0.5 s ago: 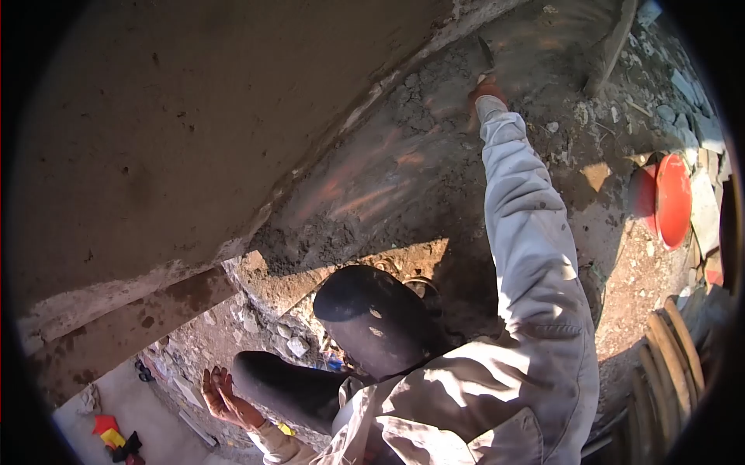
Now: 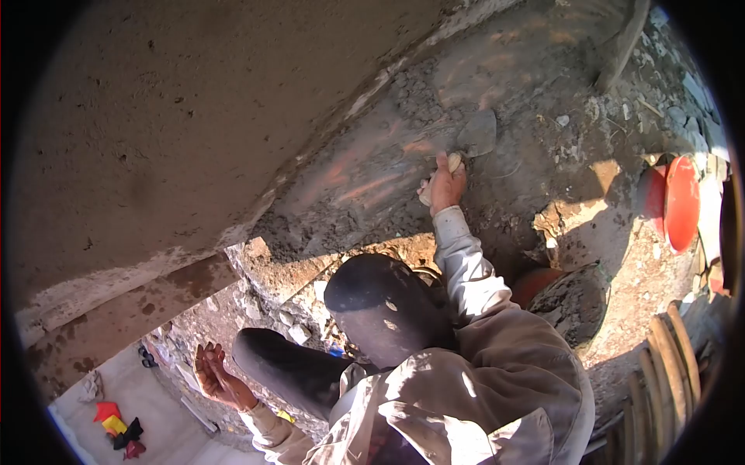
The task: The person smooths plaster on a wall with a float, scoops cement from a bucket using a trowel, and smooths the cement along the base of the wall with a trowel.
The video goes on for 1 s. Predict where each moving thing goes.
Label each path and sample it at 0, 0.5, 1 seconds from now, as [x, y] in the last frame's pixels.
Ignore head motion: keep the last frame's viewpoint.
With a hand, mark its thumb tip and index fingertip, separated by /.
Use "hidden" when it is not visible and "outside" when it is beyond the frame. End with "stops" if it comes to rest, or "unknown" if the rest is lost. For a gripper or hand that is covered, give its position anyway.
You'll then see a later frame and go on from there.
metal trowel with pale handle: [466, 146] [394, 109] [430, 152]
left hand: [208, 355]/[200, 346] [199, 379]/[192, 370] [178, 361]/[179, 350]
right hand: [439, 153]/[442, 157] [378, 110]/[381, 116] [401, 161]/[407, 166]

